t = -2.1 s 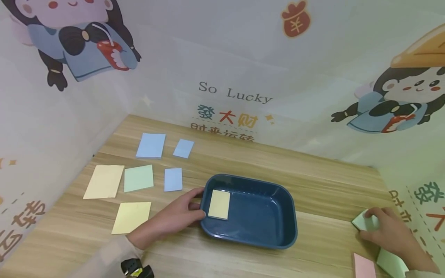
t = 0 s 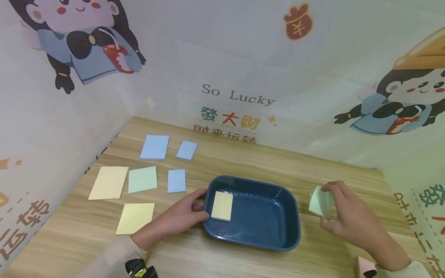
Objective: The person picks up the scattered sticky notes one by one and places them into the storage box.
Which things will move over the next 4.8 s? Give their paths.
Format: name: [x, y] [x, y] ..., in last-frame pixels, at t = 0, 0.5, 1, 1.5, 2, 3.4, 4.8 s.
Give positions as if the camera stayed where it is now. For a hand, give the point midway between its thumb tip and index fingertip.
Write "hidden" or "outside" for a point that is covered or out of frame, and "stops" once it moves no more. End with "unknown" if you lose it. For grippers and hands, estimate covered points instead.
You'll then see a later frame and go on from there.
small green sticky note pad: [321, 202] [302, 201] [277, 202] [258, 199] [241, 199] [221, 205] [222, 206]
right hand: [308, 199] [292, 198] [269, 199] [251, 196] [234, 195] [217, 203] [252, 195]

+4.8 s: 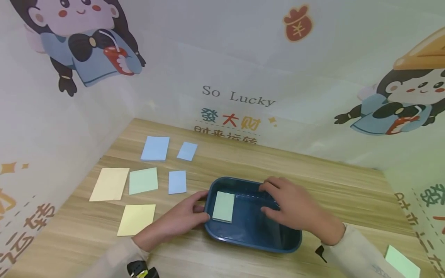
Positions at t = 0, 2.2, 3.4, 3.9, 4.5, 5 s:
square green sticky note pad: [402, 263] [402, 263] hidden hidden [379, 241] [353, 227]

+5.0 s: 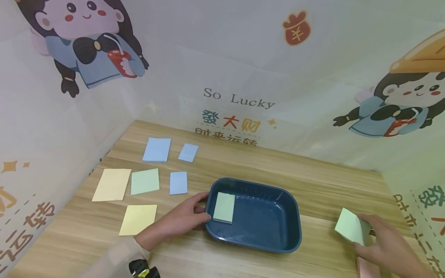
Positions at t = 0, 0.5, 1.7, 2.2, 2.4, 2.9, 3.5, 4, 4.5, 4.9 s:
square green sticky note pad: [353, 228] [330, 215] [295, 201] [280, 200] [275, 201] [262, 203] [252, 208] [246, 210] stops
right hand: [339, 223] [319, 213] [286, 199] [272, 198] [268, 198] [257, 199] [247, 204] [245, 206] stops

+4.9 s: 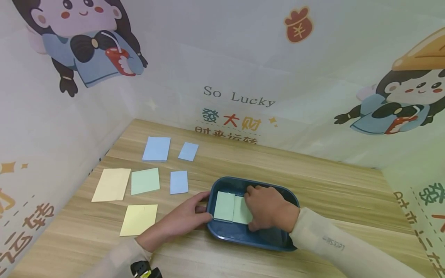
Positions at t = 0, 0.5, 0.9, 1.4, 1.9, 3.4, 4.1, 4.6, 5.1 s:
pink sticky note pad: hidden hidden hidden hidden hidden [369, 269] [348, 249] [335, 240] [326, 237]
right hand: [243, 206] [243, 206] [252, 203] [282, 207] [317, 225] [349, 265] [330, 247] [318, 240] [311, 235]

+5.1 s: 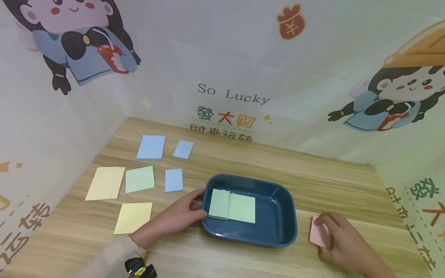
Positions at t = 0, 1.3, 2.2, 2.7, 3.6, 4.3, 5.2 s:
pink sticky note pad: [320, 232] [318, 221] [312, 205] [285, 206] [258, 204] [241, 200] [225, 200]
right hand: [305, 231] [308, 219] [302, 206] [278, 206] [251, 204] [235, 199] [219, 199]

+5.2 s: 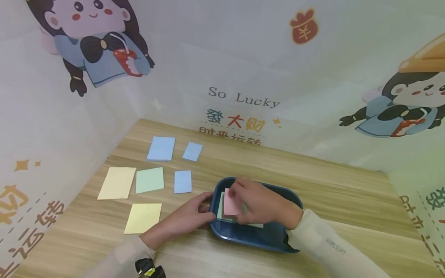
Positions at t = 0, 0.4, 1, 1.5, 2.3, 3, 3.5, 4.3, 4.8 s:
left hand: [212, 199] [212, 199] [212, 199] [212, 199] [212, 199] [211, 198] [183, 175] [180, 179] [181, 180]
right hand: [228, 201] [225, 202] [223, 202] [224, 203] [241, 194] [277, 187] [282, 196] stops

